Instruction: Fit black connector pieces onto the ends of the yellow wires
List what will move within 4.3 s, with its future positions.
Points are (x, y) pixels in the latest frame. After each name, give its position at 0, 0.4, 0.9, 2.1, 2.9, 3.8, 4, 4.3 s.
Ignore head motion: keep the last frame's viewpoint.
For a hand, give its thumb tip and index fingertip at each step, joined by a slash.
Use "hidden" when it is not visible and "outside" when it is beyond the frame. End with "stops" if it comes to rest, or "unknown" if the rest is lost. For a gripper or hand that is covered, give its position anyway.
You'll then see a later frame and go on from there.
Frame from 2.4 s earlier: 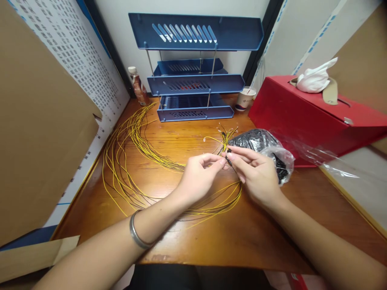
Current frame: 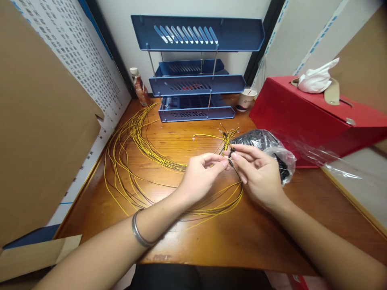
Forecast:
small black connector: (233, 150) (231, 152) (232, 154) (230, 154) (238, 149) (242, 147) (234, 154) (242, 148)
right hand: (231, 155)/(230, 148) (229, 158)/(229, 150) (229, 159)/(229, 151) (227, 158)/(227, 151) (233, 154)/(234, 147) (237, 151)/(239, 145) (230, 157)/(232, 150) (237, 152)/(240, 145)

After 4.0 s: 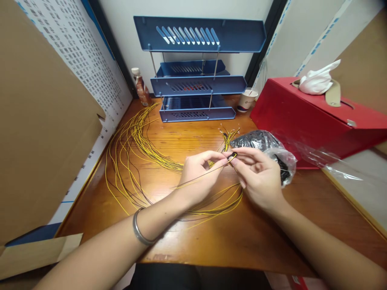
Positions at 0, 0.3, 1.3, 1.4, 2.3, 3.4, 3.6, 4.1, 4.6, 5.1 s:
small black connector: (235, 155) (243, 148) (240, 149) (248, 144) (235, 151) (234, 153) (245, 146) (246, 145) (249, 144) (239, 148)
yellow and black wire pair: (228, 161) (230, 157) (230, 158) (231, 157) (228, 158) (228, 159) (229, 162) (233, 157) (231, 169) (229, 167)
left hand: (228, 160)/(230, 159) (227, 159)/(230, 160) (227, 161)/(229, 163) (227, 161)/(229, 163) (227, 161)/(229, 164) (228, 162)/(228, 164) (226, 166)/(227, 170) (236, 173)/(235, 171) (230, 177)/(221, 192) (229, 172)/(224, 187)
right hand: (231, 157)/(232, 150) (237, 153)/(241, 146) (236, 153)/(238, 146) (242, 149)/(246, 142) (232, 156)/(234, 149) (230, 158)/(232, 151) (240, 151)/(243, 144) (241, 148)/(244, 142) (245, 146)/(248, 140) (236, 152)/(238, 146)

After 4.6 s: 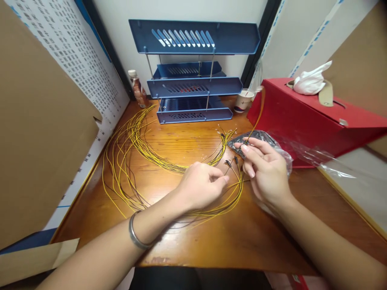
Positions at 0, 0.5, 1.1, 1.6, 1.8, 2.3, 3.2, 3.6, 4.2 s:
small black connector: (246, 144) (236, 149) (235, 149) (241, 145) (237, 148) (266, 130) (239, 147) hidden hidden
yellow and black wire pair: (229, 170) (227, 168) (226, 167) (229, 174) (229, 171) (249, 168) (253, 178) (240, 219) (240, 219)
left hand: (228, 177)/(219, 193) (226, 173)/(222, 188) (226, 172)/(221, 184) (227, 182)/(218, 193) (234, 176)/(224, 188) (215, 156)/(216, 158) (236, 144)/(236, 144) (220, 153)/(213, 152) (211, 133)/(212, 129)
right hand: (241, 146)/(244, 141) (233, 152)/(235, 147) (232, 154)/(234, 147) (239, 149)/(240, 143) (233, 153)/(234, 145) (262, 133)/(263, 128) (240, 149)/(236, 144) (247, 177)/(239, 160) (221, 192)/(220, 199)

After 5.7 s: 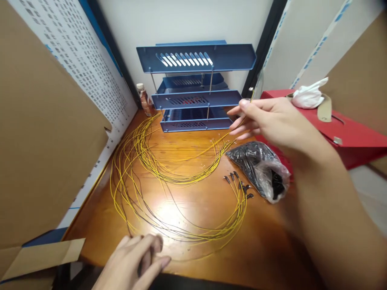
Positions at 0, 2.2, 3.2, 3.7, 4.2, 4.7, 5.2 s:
yellow and black wire pair: (223, 138) hidden hidden (208, 145) (146, 175) stops
left hand: (166, 257)/(158, 260) (190, 172)/(188, 161) (135, 142)/(132, 143) (166, 138)/(189, 141) (154, 140)/(158, 150) (169, 147)/(168, 166) (153, 136)/(159, 151)

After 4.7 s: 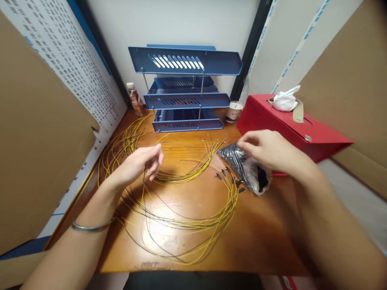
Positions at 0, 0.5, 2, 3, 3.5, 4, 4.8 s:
yellow and black wire pair: (145, 173) (141, 174) (187, 159) (185, 166) stops
small black connector: hidden hidden (209, 156) (195, 164) (191, 167) stops
left hand: (163, 146)/(162, 164) (146, 135)/(152, 150) (183, 160)/(186, 159) (186, 167)/(188, 172) (184, 166)/(184, 171) stops
right hand: (241, 145)/(238, 149) (257, 174)/(256, 175) (202, 163)/(208, 159) (193, 169)/(191, 155) (193, 167)/(188, 162) (194, 169)/(189, 165) (193, 170)/(189, 167)

